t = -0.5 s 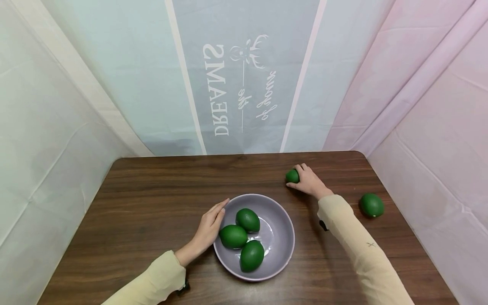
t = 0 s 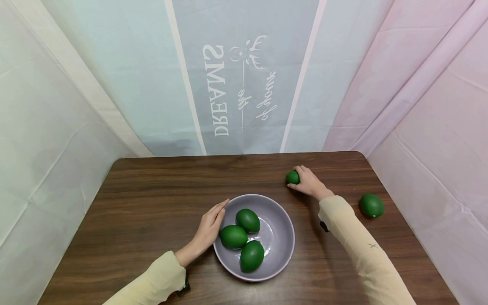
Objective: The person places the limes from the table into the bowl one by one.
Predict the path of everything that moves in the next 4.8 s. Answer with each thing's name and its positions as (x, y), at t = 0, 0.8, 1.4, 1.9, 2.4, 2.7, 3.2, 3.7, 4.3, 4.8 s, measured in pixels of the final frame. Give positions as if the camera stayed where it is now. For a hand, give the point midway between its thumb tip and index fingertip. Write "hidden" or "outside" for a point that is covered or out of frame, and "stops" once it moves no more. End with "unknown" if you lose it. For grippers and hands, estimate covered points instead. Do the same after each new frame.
green lime: (294, 177) (295, 179) (294, 182) (292, 186) (290, 190) (289, 191) (290, 192) (288, 195) (283, 200) (279, 204)
right hand: (295, 179) (295, 181) (294, 184) (292, 187) (289, 191) (289, 193) (288, 195) (285, 198) (281, 203) (276, 209)

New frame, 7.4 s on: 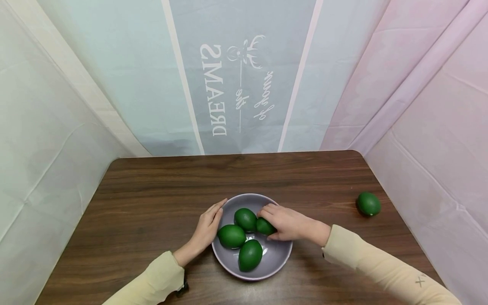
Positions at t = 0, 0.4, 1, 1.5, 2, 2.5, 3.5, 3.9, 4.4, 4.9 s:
right hand: (266, 231) (266, 235) (266, 227) (274, 217) (281, 211) (288, 208) (302, 205) (308, 203) (314, 201) (320, 198)

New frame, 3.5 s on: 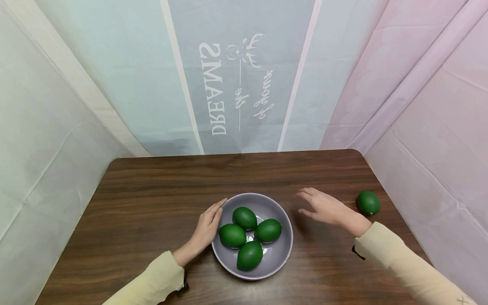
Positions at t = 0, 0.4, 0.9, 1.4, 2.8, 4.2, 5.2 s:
right hand: (302, 205) (308, 203) (314, 201) (320, 198) (345, 191) (362, 190) (369, 195)

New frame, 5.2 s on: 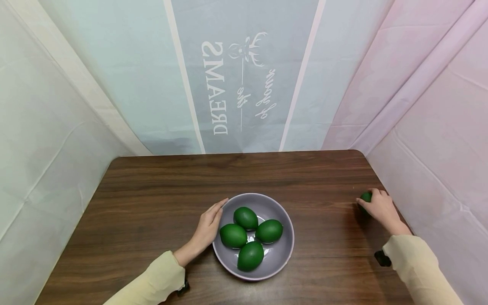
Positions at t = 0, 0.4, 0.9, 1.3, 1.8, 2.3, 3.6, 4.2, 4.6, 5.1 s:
green lime: (371, 202) (370, 201) (369, 201) (366, 199) (361, 197) (355, 194) (341, 188) (334, 186) (330, 187) (325, 187)
right hand: (371, 196) (371, 197) (372, 199) (367, 196) (360, 193) (354, 190) (339, 184) (332, 183) (327, 183) (322, 184)

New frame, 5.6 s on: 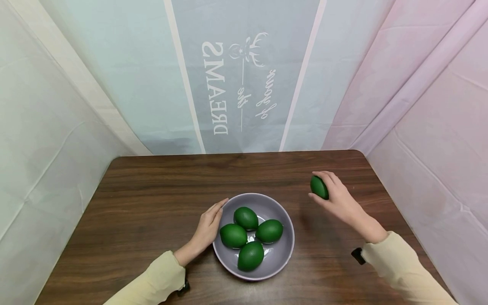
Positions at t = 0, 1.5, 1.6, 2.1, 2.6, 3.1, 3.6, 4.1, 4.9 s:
green lime: (320, 188) (302, 195) (301, 195) (294, 198) (286, 202) (281, 206) (276, 208) (271, 210) hidden
right hand: (317, 185) (298, 193) (296, 194) (288, 197) (279, 202) (274, 205) (270, 209) (266, 210) unknown

